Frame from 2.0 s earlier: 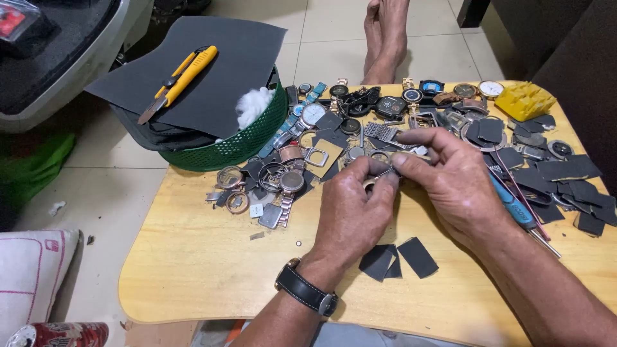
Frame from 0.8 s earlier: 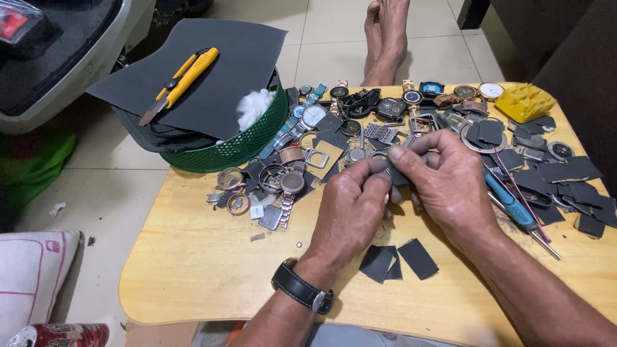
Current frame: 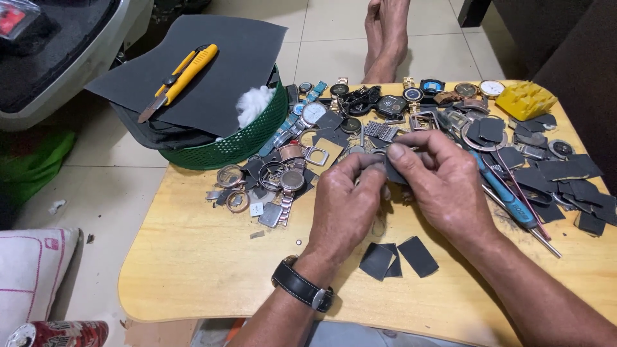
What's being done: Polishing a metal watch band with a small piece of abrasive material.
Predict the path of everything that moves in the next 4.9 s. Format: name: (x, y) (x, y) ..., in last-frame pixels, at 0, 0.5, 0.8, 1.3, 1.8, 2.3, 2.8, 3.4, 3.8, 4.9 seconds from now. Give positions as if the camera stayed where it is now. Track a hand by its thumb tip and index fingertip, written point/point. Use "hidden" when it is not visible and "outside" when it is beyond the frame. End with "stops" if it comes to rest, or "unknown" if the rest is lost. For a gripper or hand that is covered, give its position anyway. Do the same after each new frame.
silver metal-band watch with gold case: (385, 172) (383, 179) (383, 176) (396, 176) (385, 176) (397, 171) (391, 177) (393, 178) (383, 174) (390, 174)
small dark sandpaper piece: (395, 170) (401, 164) (393, 166) (411, 162) (396, 172) (404, 162) (392, 154) (412, 148) (393, 166) (406, 154)
left hand: (381, 171)/(390, 172) (401, 183)/(405, 184) (395, 182)/(399, 181) (398, 188)/(402, 181) (391, 185)/(397, 179) (391, 180)/(402, 178) (388, 180)/(397, 162) (397, 187)/(406, 172) (392, 183)/(402, 166) (396, 182)/(404, 178)
right hand: (395, 156)/(394, 146) (402, 154)/(405, 142) (395, 161)/(401, 136) (411, 150)/(420, 135) (396, 166)/(403, 132) (404, 154)/(415, 129) (389, 148)/(397, 123) (398, 152)/(404, 132) (393, 156)/(390, 145) (399, 153)/(403, 133)

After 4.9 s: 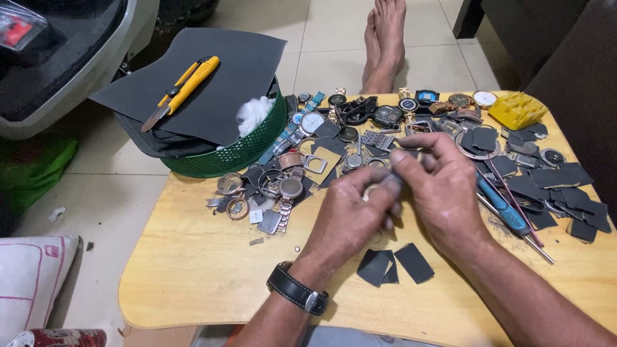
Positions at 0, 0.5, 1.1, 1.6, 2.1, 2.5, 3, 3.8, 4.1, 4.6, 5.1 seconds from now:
small dark sandpaper piece: (403, 162) (399, 170) (400, 173) (393, 179) (398, 173) (393, 172) (393, 166) (397, 166) (393, 167) (406, 162) (397, 173)
left hand: (394, 189)/(402, 185) (389, 191)/(398, 184) (396, 189)/(397, 186) (387, 185)/(391, 181) (391, 185)/(398, 185) (379, 174)/(391, 176) (372, 170)/(387, 172) (376, 171)/(390, 177) (388, 179)/(399, 184) (388, 183)/(397, 182) (392, 184)/(397, 187)
right hand: (396, 160)/(401, 142) (400, 161)/(397, 145) (402, 160)/(405, 143) (395, 168)/(399, 140) (401, 161)/(406, 141) (399, 161)/(412, 130) (398, 157)/(406, 131) (398, 160)/(414, 129) (397, 163)/(404, 136) (404, 156)/(408, 146) (398, 168)/(400, 140)

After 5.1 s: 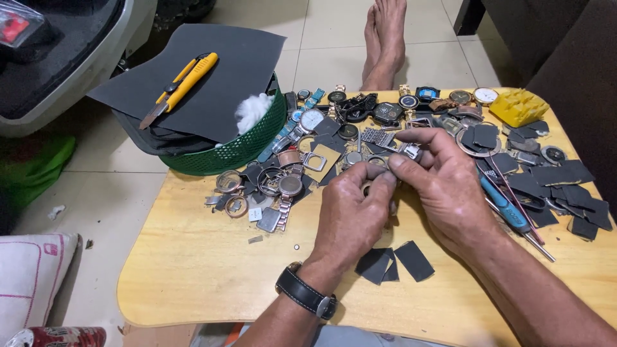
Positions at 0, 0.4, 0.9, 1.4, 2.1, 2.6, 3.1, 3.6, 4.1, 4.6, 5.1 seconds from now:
small dark sandpaper piece: (395, 169) (406, 155) (402, 164) (395, 166) (393, 167) (392, 170) (390, 178) (396, 163) (389, 167) (398, 165) (395, 160)
left hand: (391, 180)/(396, 183) (394, 185)/(397, 188) (393, 188)/(397, 193) (388, 182)/(398, 187) (388, 182)/(396, 178) (382, 175)/(391, 179) (376, 172)/(385, 173) (385, 182)/(395, 186) (373, 175)/(387, 181) (376, 166)/(390, 170) (384, 171)/(397, 178)
right hand: (397, 164)/(398, 135) (401, 158)/(405, 135) (403, 154)/(411, 140) (396, 160)/(402, 141) (394, 161)/(398, 144) (392, 161)/(387, 147) (393, 166)/(402, 129) (398, 153)/(406, 138) (392, 154)/(395, 135) (403, 144)/(416, 128) (395, 149)/(411, 123)

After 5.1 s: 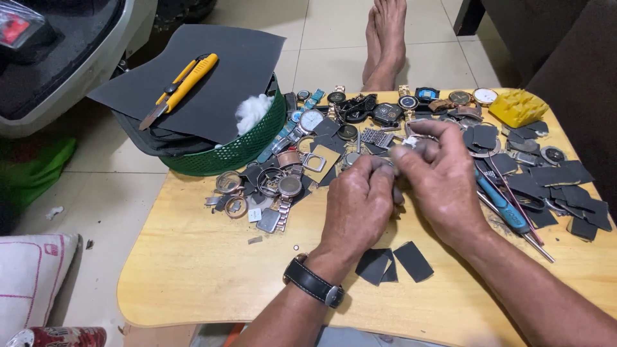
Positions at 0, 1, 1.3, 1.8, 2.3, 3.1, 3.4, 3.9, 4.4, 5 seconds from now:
silver metal-band watch with gold case: (393, 168) (397, 173) (392, 175) (397, 173) (401, 169) (406, 175) (404, 175) (401, 172) (405, 171) (399, 161)
small dark sandpaper piece: (396, 161) (412, 151) (397, 165) (406, 159) (402, 172) (407, 161) (407, 163) (403, 167) (409, 161) (398, 166)
right hand: (396, 150)/(413, 124) (400, 151)/(416, 131) (394, 151)/(397, 141) (408, 142)/(417, 128) (395, 152)/(407, 134) (401, 145)/(412, 132) (402, 151)/(412, 135) (400, 157)/(411, 139) (406, 146)/(417, 135) (388, 152)/(404, 130)

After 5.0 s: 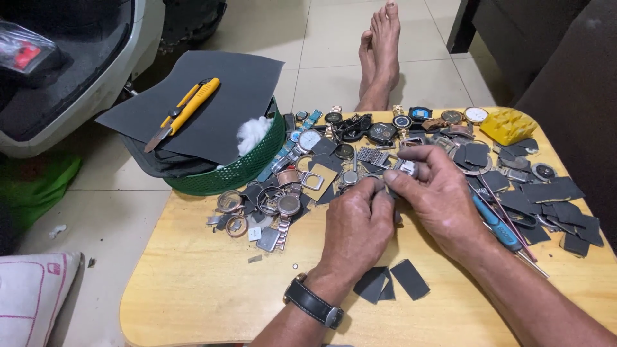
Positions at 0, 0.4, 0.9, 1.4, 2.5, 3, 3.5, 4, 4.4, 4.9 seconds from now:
silver metal-band watch with gold case: (393, 181) (386, 198) (396, 182) (395, 187) (392, 185) (391, 180) (381, 191) (382, 189) (381, 190) (374, 190)
small dark sandpaper piece: (392, 186) (401, 185) (391, 194) (400, 179) (392, 186) (392, 190) (392, 184) (385, 200) (388, 186) (401, 172)
left hand: (380, 195)/(392, 199) (397, 202)/(396, 201) (383, 197)/(392, 201) (389, 196)/(398, 199) (376, 189)/(391, 191) (371, 190)/(389, 191) (380, 199)/(394, 195) (375, 201)/(392, 193) (380, 201)/(393, 197) (378, 192)/(386, 189)
right hand: (382, 172)/(398, 151) (400, 172)/(405, 158) (386, 187)/(396, 153) (403, 168)/(409, 153) (396, 171)/(406, 152) (391, 172)/(405, 149) (390, 166)/(398, 161) (380, 186)/(394, 156) (395, 168)/(409, 153) (375, 172)/(406, 146)

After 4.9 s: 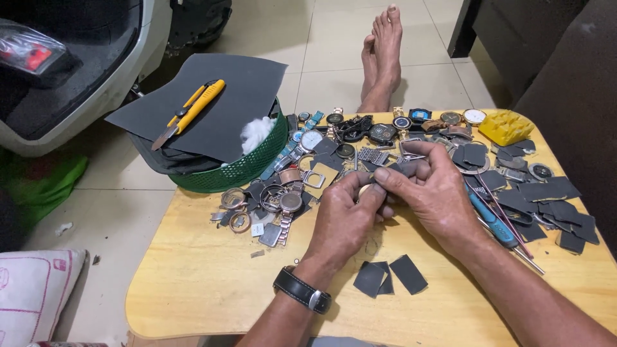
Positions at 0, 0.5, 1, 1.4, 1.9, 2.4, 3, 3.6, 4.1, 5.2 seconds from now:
small dark sandpaper piece: (400, 171) (395, 171) (391, 176) (389, 189) (397, 181) (396, 180) (389, 187) (389, 189) (390, 186) (392, 179)
left hand: (378, 189)/(385, 187) (379, 188)/(387, 172) (388, 199)/(393, 190) (383, 198)/(391, 190) (388, 196)/(394, 191) (380, 189)/(389, 187) (377, 191)/(389, 188) (371, 189)/(385, 184) (377, 193)/(391, 191) (387, 195)/(396, 198)
right hand: (374, 170)/(405, 146) (380, 170)/(395, 160) (394, 163)/(395, 151) (383, 175)/(389, 155) (399, 164)/(404, 150) (399, 164)/(406, 146) (388, 170)/(400, 149) (382, 173)/(397, 149) (390, 168)/(401, 150) (384, 168)/(398, 149)

